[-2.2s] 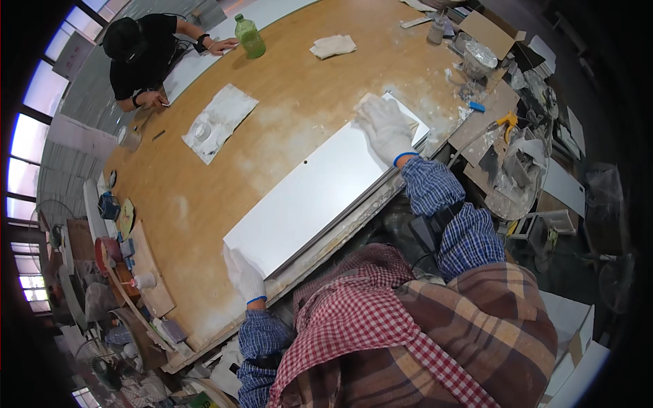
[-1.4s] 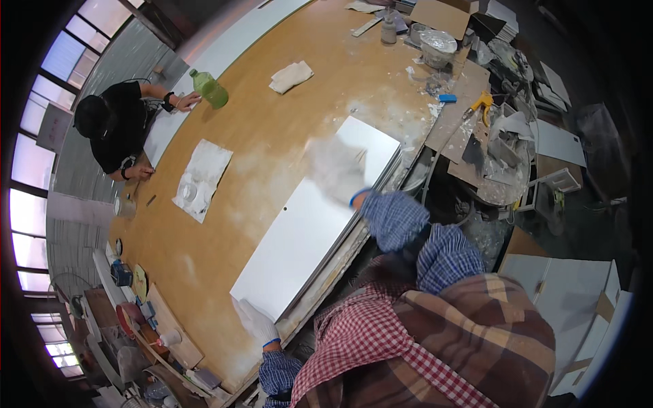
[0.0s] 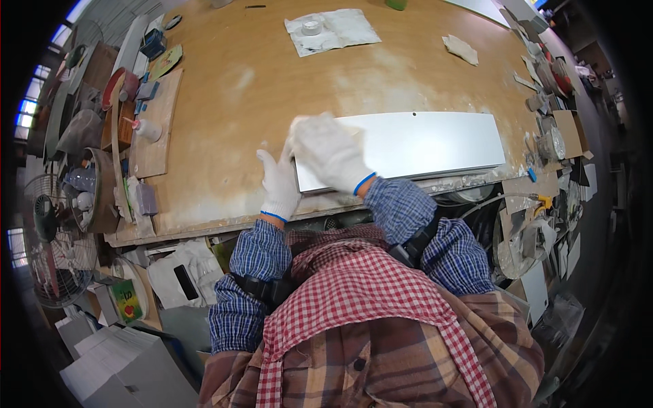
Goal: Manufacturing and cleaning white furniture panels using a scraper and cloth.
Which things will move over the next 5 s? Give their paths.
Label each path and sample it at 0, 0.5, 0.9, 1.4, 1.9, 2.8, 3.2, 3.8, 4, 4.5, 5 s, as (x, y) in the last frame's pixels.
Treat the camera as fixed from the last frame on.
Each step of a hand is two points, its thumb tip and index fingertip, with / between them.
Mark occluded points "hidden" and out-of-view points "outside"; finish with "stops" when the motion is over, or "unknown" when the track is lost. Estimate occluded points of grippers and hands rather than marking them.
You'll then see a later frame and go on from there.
white grooved furniture panel: (406, 146) (406, 146) (406, 146) (397, 140) (392, 104) (390, 129) stops
cream wiping cloth: (324, 138) (470, 135) (379, 143) (509, 148) (522, 188) (484, 104) (436, 115) (435, 115) (473, 103) (437, 114) (317, 146)
left hand: (259, 147)/(298, 137) (320, 141)/(306, 119) (335, 163)/(320, 127) (313, 186)/(326, 151) (304, 104)/(303, 106) (341, 117)/(339, 100) (337, 117)/(336, 99) (333, 120)/(332, 102) (329, 120)/(330, 102) (292, 136)/(273, 119) (283, 156)/(268, 140)
right hand: (306, 159)/(305, 144) (457, 133)/(459, 128) (356, 151)/(359, 139) (507, 147)/(514, 137) (533, 188)/(531, 184) (464, 97)/(467, 92) (431, 113)/(432, 111) (426, 114)/(429, 109) (455, 104)/(459, 97) (432, 120)/(431, 114) (303, 165)/(298, 145)

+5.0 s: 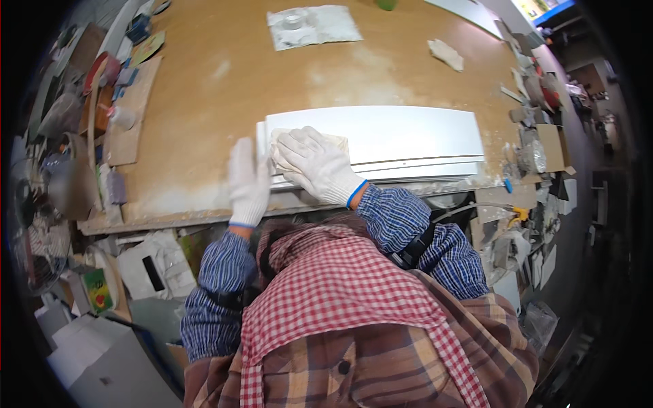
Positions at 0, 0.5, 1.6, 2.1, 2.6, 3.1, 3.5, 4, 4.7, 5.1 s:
white grooved furniture panel: (375, 138) (380, 135) (316, 152) (268, 183) stops
cream wiping cloth: (308, 151) (453, 122) (402, 138) (461, 111) (238, 209) (239, 255) (164, 263) (163, 221) (299, 203) (138, 221)
left hand: (268, 158)/(252, 140) (352, 159)/(351, 128) (268, 185)/(265, 153) (299, 177)/(298, 146) (368, 238)/(368, 223) (344, 248)/(354, 231) (347, 247)/(350, 242) (358, 191)/(370, 186) (243, 286)/(235, 272) (131, 247)/(133, 235)
right hand: (292, 171)/(288, 149) (432, 113)/(437, 107) (393, 141)/(396, 125) (459, 119)/(458, 105) (261, 233)/(234, 228) (249, 271)/(226, 271) (187, 278)/(171, 275) (172, 238)/(163, 231) (297, 230)/(284, 213) (140, 241)/(135, 229)

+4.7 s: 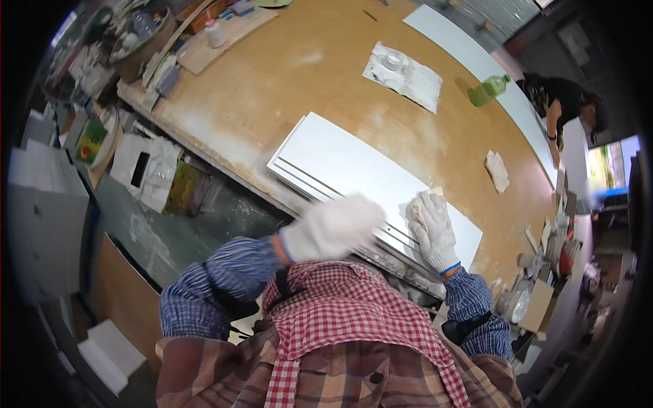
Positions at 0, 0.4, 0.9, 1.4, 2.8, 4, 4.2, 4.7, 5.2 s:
cream wiping cloth: (425, 209) (296, 101) (348, 118) (445, 193) (512, 278) (519, 271) stops
small blue scraper: (478, 306) (478, 306) (478, 306) (478, 306) (478, 306) (483, 271) (481, 267) (488, 264) (493, 264)
left hand: (367, 231)/(376, 216) (243, 111)/(247, 107) (231, 91)/(239, 91) (375, 111)/(377, 105) (462, 192)/(462, 178) (445, 179)/(447, 169) stops
right hand: (412, 225)/(415, 208) (279, 116)/(283, 105) (330, 118)/(337, 114) (416, 178)/(427, 175) (503, 278)/(510, 274) (507, 280)/(512, 271) (505, 276)/(508, 269) stops

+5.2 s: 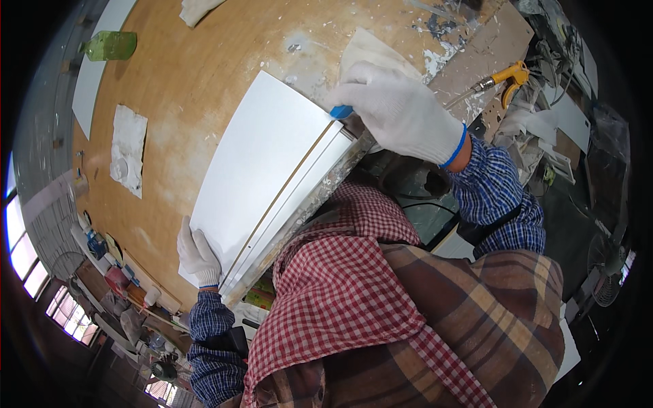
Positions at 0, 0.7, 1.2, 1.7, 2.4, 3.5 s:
white grooved furniture panel: (255, 178) (255, 178) (255, 178) (264, 176) (187, 224) (184, 280)
cream wiping cloth: (371, 53) (371, 53) (371, 53) (371, 53) (365, 64) (267, 135)
small blue scraper: (342, 111) (386, 77) (430, 54) (442, 50) stops
left hand: (196, 233)/(186, 219) (202, 231)/(192, 218) (196, 239)/(185, 227) (191, 223)/(188, 221) (152, 287)/(165, 289) (182, 310)/(186, 313)
right hand: (361, 105)/(340, 102) (398, 85)/(387, 68) (433, 63)/(444, 53) (395, 113)/(398, 96) (378, 98)/(375, 67) (300, 121)/(284, 93)

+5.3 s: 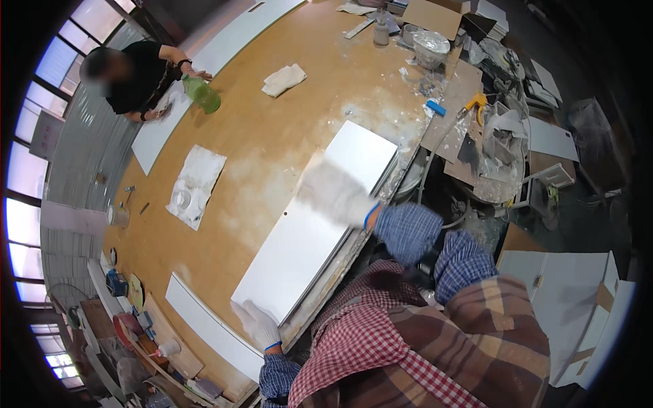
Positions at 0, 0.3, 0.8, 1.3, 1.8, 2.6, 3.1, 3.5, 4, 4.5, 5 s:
cream wiping cloth: (321, 184) (347, 165) (357, 171) (313, 223) (328, 200) (349, 144) (312, 228) (276, 305) (381, 136) (296, 303) (299, 351)
left hand: (246, 303)/(233, 300) (248, 301)/(233, 298) (245, 302)/(230, 300) (246, 306)/(231, 302) (249, 304)/(233, 300) (255, 309)/(243, 305) (257, 309)/(248, 301) (261, 303)/(253, 295) (258, 312)/(246, 310) (372, 278)/(367, 261) (373, 278)/(371, 275)
right hand: (310, 196)/(312, 192) (332, 179)/(332, 169) (348, 183)/(352, 172) (323, 223)/(313, 210) (328, 225)/(319, 199) (329, 171)/(325, 157) (301, 241)/(299, 235) (285, 315)/(278, 310) (375, 143)/(377, 131) (303, 307)/(289, 313) (309, 352)/(300, 364)

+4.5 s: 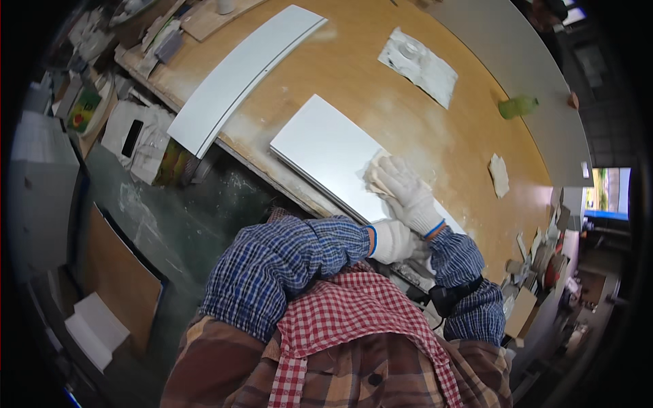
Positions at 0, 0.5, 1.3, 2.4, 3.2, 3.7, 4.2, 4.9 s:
white grooved furniture panel: (349, 161) (349, 161) (349, 161) (349, 161) (417, 189) (446, 161) (436, 179) (471, 204)
cream wiping cloth: (382, 173) (297, 172) (314, 136) (410, 132) (439, 306) (446, 303) (496, 243) (451, 182)
left hand: (406, 258)/(426, 253) (392, 255)/(393, 252) (413, 263)/(416, 256) (403, 234)/(411, 225) (391, 203)/(431, 182) (451, 120)/(454, 118) (436, 135)/(436, 125) (418, 140)/(423, 131)
right hand: (389, 186)/(383, 169) (308, 190)/(282, 175) (309, 158)/(300, 138) (407, 136)/(410, 126) (446, 318)/(445, 314) (451, 315)/(451, 312) (487, 246)/(495, 239) (443, 170)/(450, 166)

